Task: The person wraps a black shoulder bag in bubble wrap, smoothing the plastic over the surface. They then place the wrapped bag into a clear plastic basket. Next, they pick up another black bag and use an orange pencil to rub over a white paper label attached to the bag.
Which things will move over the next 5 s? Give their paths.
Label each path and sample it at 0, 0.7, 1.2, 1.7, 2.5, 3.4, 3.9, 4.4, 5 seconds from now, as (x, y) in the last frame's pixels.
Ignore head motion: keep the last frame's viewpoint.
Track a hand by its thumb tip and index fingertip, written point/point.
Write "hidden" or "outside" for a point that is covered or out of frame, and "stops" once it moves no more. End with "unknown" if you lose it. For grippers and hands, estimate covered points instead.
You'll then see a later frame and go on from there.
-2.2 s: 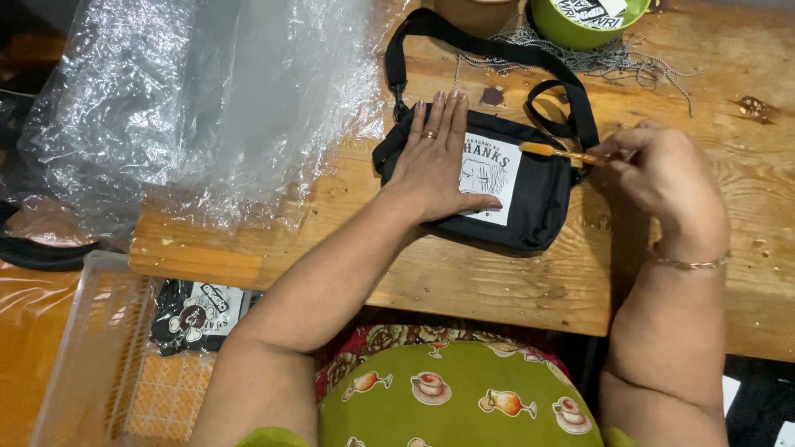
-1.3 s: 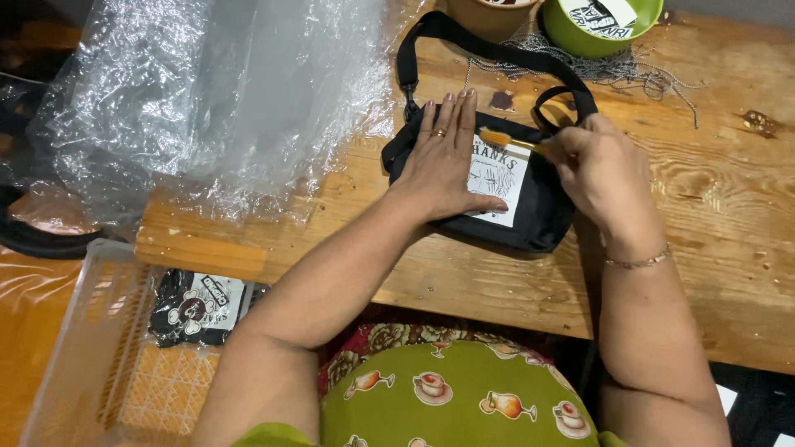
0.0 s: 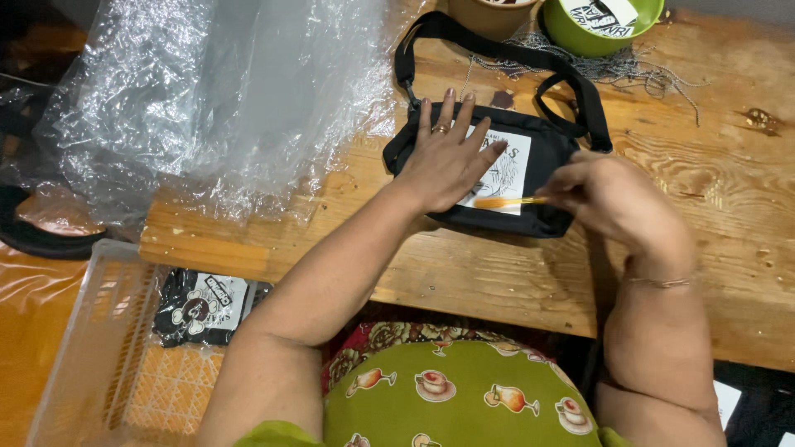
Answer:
orange toothbrush: (527, 200) (578, 179) (580, 196) (597, 159) (555, 206) (495, 138) (486, 143) (492, 148) (588, 172)
left hand: (502, 149)/(488, 114) (498, 186)/(490, 124) (497, 188)/(498, 133) (496, 188)/(498, 133) (495, 188)/(498, 133) (431, 86)/(456, 94) (443, 98)/(456, 77) (457, 107)/(453, 71) (486, 143)/(478, 97)
right hand: (552, 203)/(548, 198) (604, 188)/(600, 176) (609, 198)/(602, 190) (620, 182)/(617, 165) (584, 199)/(574, 192) (508, 160)/(506, 141) (490, 154)/(483, 139) (494, 154)/(490, 137) (616, 181)/(609, 172)

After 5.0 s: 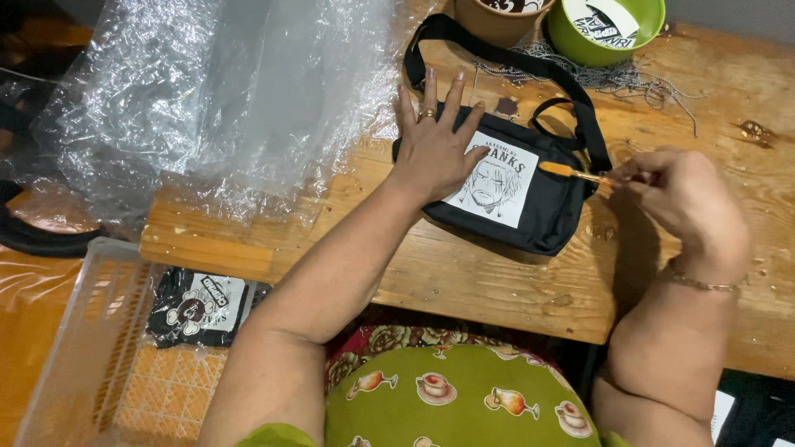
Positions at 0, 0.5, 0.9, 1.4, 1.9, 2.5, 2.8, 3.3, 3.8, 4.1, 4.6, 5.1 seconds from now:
orange toothbrush: (591, 178) (569, 199) (531, 217) (532, 223) (576, 217) (605, 141) (564, 130) (550, 133) (556, 132) (570, 126) (583, 123) (565, 128)
left hand: (492, 146)/(484, 101) (485, 140)/(486, 103) (484, 142)/(486, 104) (486, 143)/(486, 103) (484, 145)/(486, 102) (476, 136)/(474, 100) (446, 98)/(415, 103) (454, 112)/(433, 112) (461, 86)/(431, 82) (461, 99)/(428, 78) (456, 87)/(426, 74) (438, 90)/(420, 66)
right hand: (618, 187)/(612, 177) (601, 207)/(591, 200) (559, 224)/(547, 216) (560, 228)/(551, 221) (609, 217)/(597, 206) (620, 165)/(627, 150) (553, 147)/(572, 161) (551, 155)/(557, 138) (552, 152)/(569, 152) (559, 151)/(570, 153) (563, 149)/(578, 155) (552, 152)/(573, 159)

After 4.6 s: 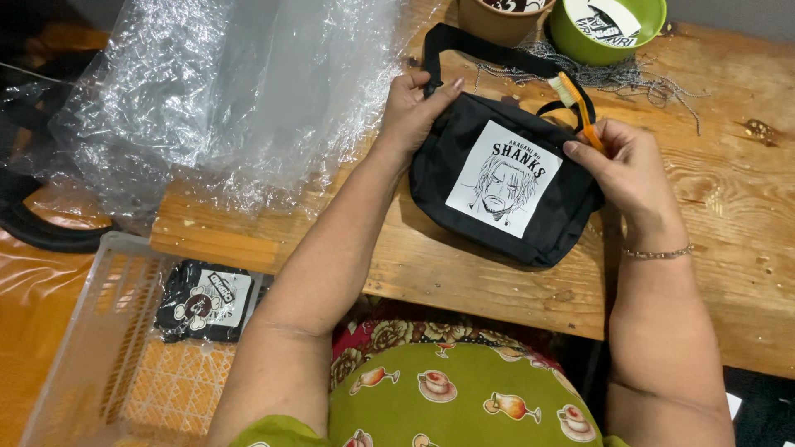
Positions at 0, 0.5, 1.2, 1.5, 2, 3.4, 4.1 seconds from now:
orange toothbrush: (585, 122) (568, 128) (560, 129) (560, 131) (565, 129) (580, 151) (576, 165)
left hand: (459, 86)/(430, 75) (442, 90)/(425, 67) (473, 120)/(437, 76) (475, 112)/(440, 81) (464, 102)/(434, 80) (469, 114)/(422, 50) (516, 183)/(494, 119)
right hand: (565, 148)/(579, 153) (554, 151)/(575, 158) (550, 150)/(566, 158) (553, 148)/(564, 154) (554, 143)/(569, 157) (599, 161)/(598, 165) (596, 179)/(589, 168)

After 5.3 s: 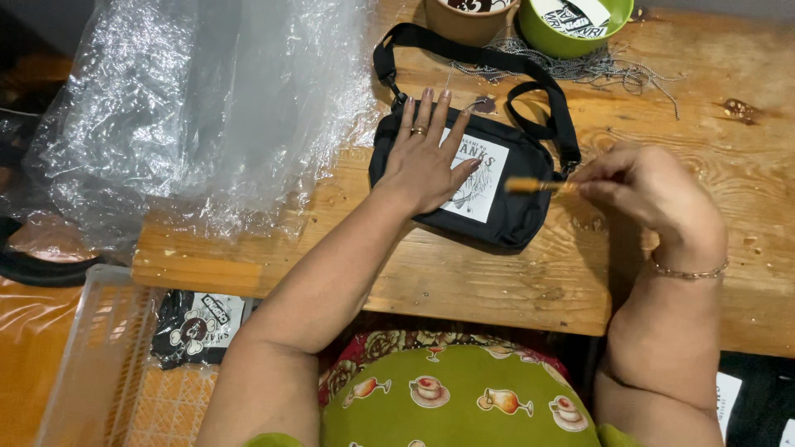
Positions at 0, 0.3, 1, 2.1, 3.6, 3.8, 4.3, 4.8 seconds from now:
orange toothbrush: (558, 186) (547, 216) (546, 158) (452, 184) (527, 188) (552, 209) (568, 167) (568, 170)
left hand: (481, 158)/(468, 108) (480, 158)/(468, 107) (485, 151)/(467, 107) (392, 74)/(437, 76) (474, 150)/(462, 106) (473, 152)/(463, 107) (472, 152)/(460, 108) (467, 148)/(456, 105)
right hand: (584, 199)/(577, 194) (581, 208)/(579, 211) (574, 169)/(579, 168) (475, 190)/(470, 178) (567, 198)/(557, 193) (589, 205)/(578, 198) (597, 186)/(594, 182) (599, 186)/(600, 184)

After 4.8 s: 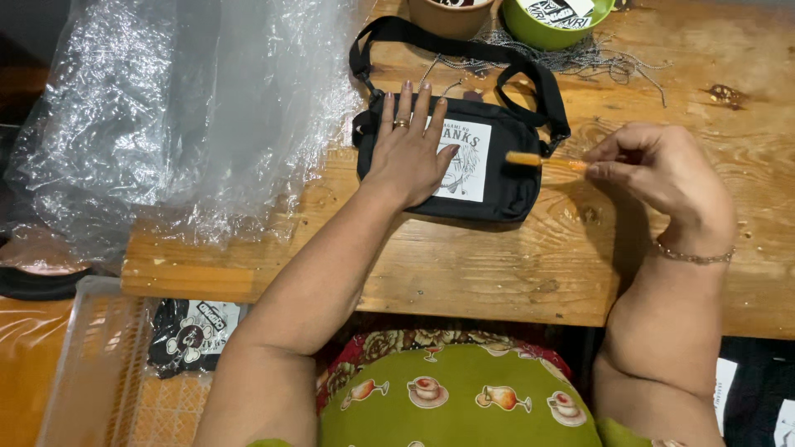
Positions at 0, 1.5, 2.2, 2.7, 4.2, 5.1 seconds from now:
orange toothbrush: (558, 163) (473, 193) (469, 193) (534, 200) (475, 138) (502, 195)
left hand: (456, 145)/(443, 101) (457, 115)/(445, 94) (452, 106)/(446, 95) (451, 110)/(443, 94) (402, 80)/(413, 118) (444, 114)/(422, 84)
right hand: (589, 178)/(591, 176) (494, 195)/(493, 192) (487, 198)/(488, 195) (576, 205)/(565, 201) (509, 156)/(495, 141) (537, 200)/(530, 192)

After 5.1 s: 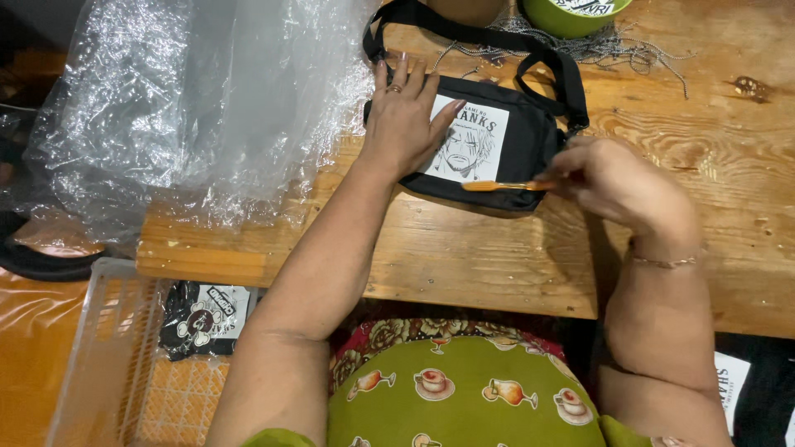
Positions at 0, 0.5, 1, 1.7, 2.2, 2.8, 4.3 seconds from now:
orange toothbrush: (515, 186) (551, 161) (541, 138) (488, 118) (582, 141) (496, 117) (548, 126)
left hand: (460, 103)/(437, 71) (469, 126)/(452, 79) (483, 148)/(462, 93) (481, 154)/(462, 75) (488, 151)/(459, 88) (488, 157)/(454, 66) (483, 143)/(476, 98)
right hand: (551, 191)/(544, 183) (598, 172)/(589, 160) (587, 154)/(572, 140) (499, 133)/(488, 117) (615, 153)/(616, 154) (517, 133)/(511, 123) (594, 147)/(575, 134)

